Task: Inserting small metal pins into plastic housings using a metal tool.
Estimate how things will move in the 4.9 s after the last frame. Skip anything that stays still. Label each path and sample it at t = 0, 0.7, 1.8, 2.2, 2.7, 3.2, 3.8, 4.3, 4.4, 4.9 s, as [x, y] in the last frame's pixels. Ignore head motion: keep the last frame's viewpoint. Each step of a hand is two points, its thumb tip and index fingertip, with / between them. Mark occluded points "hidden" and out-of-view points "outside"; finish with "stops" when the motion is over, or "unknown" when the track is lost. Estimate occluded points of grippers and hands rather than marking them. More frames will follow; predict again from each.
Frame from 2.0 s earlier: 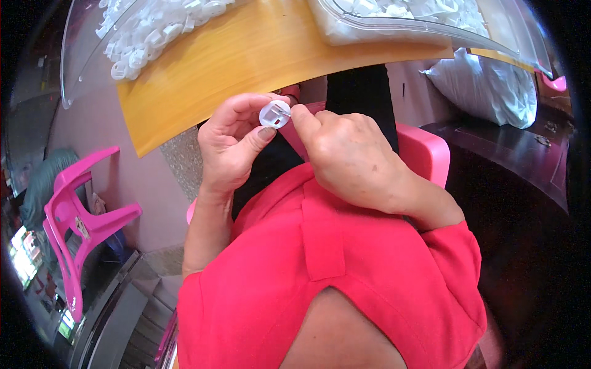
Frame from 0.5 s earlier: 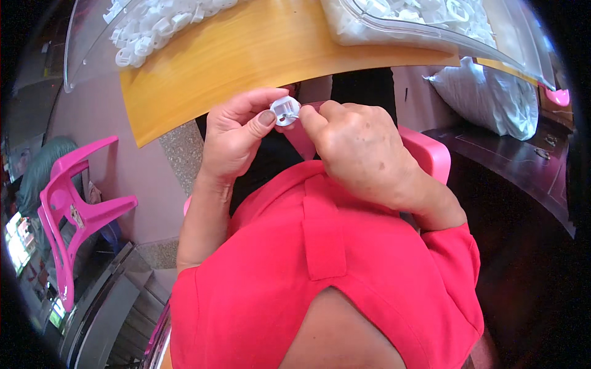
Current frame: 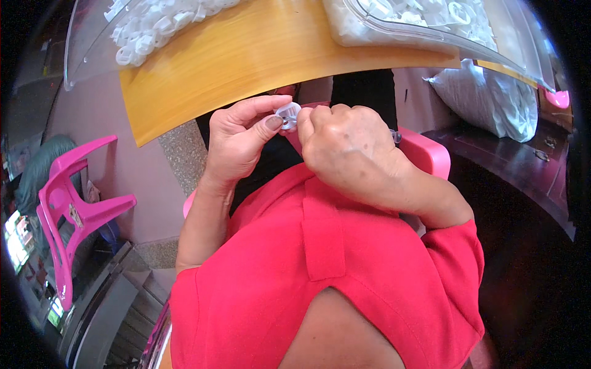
thin metal hand tool: [295, 120] [297, 123] [307, 111] [321, 130] [324, 141] [340, 136] [344, 138] [345, 140] [346, 141] [344, 135]
round white plastic housing: [288, 115] [287, 119] [284, 111] [292, 117] [306, 119] [331, 131] [336, 134] [338, 135] [337, 135] [337, 130]
left hand: [280, 118]/[286, 98] [278, 120]/[290, 101] [268, 112]/[284, 92] [275, 119]/[293, 98] [286, 119]/[307, 101] [316, 136]/[327, 115] [325, 138]/[334, 118] [326, 139]/[337, 119] [323, 138]/[332, 118] [328, 136]/[333, 115]
right hand: [316, 137]/[321, 129] [320, 136]/[326, 127] [342, 130]/[329, 115] [345, 149]/[343, 140] [349, 155]/[334, 142] [367, 149]/[357, 131] [365, 154]/[358, 132] [361, 158]/[366, 142] [361, 158]/[365, 143] [360, 152]/[366, 145]

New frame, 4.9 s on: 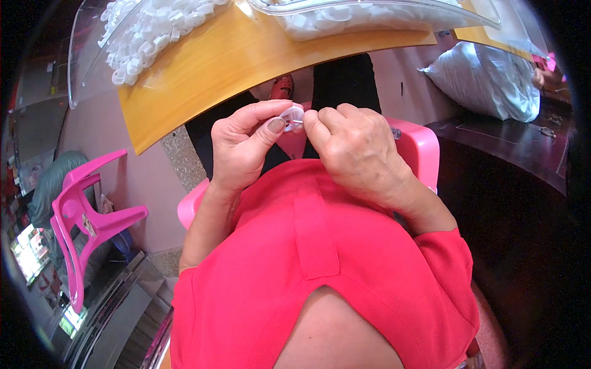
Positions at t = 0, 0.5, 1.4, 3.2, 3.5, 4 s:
round white plastic housing: [292, 118] [290, 114] [278, 107] hidden hidden hidden
round white plastic housing: hidden hidden hidden outside outside [226, 112]
left hand: [282, 124]/[287, 105] [279, 120]/[284, 101] [272, 112]/[275, 97] outside outside [211, 109]/[218, 96]
right hand: [317, 137]/[323, 129] [313, 133]/[319, 127] [328, 138]/[322, 128] [311, 144]/[313, 142] [313, 143]/[313, 138] [296, 132]/[292, 129]

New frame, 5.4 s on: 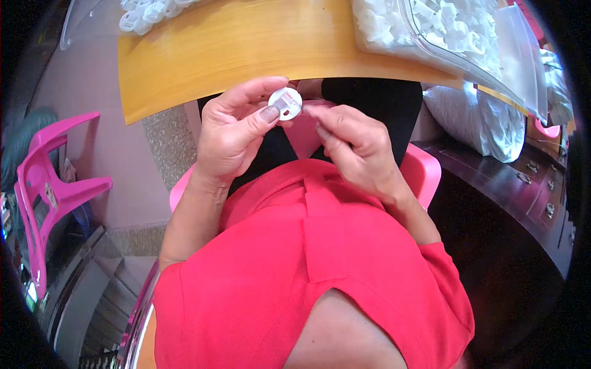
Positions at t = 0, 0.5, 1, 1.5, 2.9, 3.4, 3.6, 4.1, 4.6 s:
left hand: [275, 112]/[283, 82] [274, 110]/[283, 84] [281, 114]/[289, 91] [278, 114]/[287, 87] [283, 117]/[287, 87] [285, 120]/[288, 91] [284, 118]/[288, 87] stops
right hand: [321, 132]/[311, 115] [323, 141]/[309, 112] [323, 139]/[310, 109] [323, 138]/[311, 106] [329, 138]/[317, 101] [327, 136]/[312, 102] [331, 138]/[318, 103] stops

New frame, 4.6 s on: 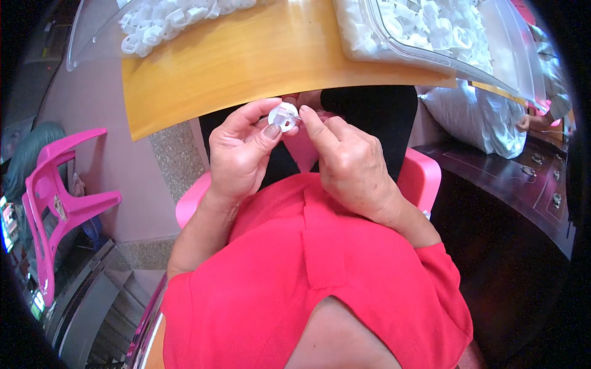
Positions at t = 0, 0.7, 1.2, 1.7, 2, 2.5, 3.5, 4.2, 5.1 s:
thin metal hand tool: [296, 118] [299, 130] [301, 125] [300, 128] [300, 121] [296, 124] [295, 129] [303, 139] [305, 129]
round white plastic housing: [284, 117] [288, 132] [286, 125] [291, 127] [281, 116] [283, 116] [286, 124] [296, 130] [290, 119]
left hand: [274, 129]/[277, 102] [285, 140]/[288, 117] [277, 133]/[283, 106] [286, 138]/[288, 112] [274, 124]/[276, 97] [282, 130]/[279, 104] [290, 135]/[288, 113] [298, 138]/[292, 122] [275, 124]/[283, 107]
right hand: [322, 145]/[311, 111] [325, 151]/[320, 127] [326, 151]/[322, 129] [324, 148]/[328, 136] [322, 144]/[307, 130] [312, 146]/[298, 133] [314, 152]/[315, 138] [322, 154]/[324, 130] [329, 153]/[323, 126]

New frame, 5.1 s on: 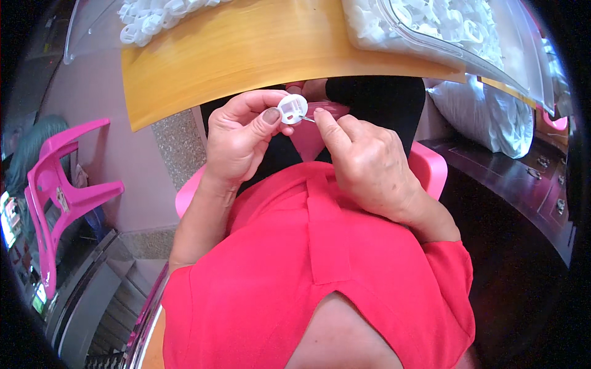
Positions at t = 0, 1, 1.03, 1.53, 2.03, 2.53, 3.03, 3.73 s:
thin metal hand tool: [308, 119] [335, 116] [336, 115] [325, 126] [329, 129] [353, 107] [333, 90] [299, 110]
round white plastic housing: hidden hidden hidden hidden hidden [352, 75] [310, 108] [283, 96]
left hand: [276, 114]/[285, 96] [256, 103]/[275, 88] [255, 103]/[275, 87] unknown
right hand: [333, 145]/[327, 116] [361, 135]/[346, 115] [360, 136]/[346, 117] [345, 146]/[340, 138] [348, 147]/[345, 142] [362, 126]/[351, 109] [327, 112]/[317, 102] [320, 131]/[307, 96]

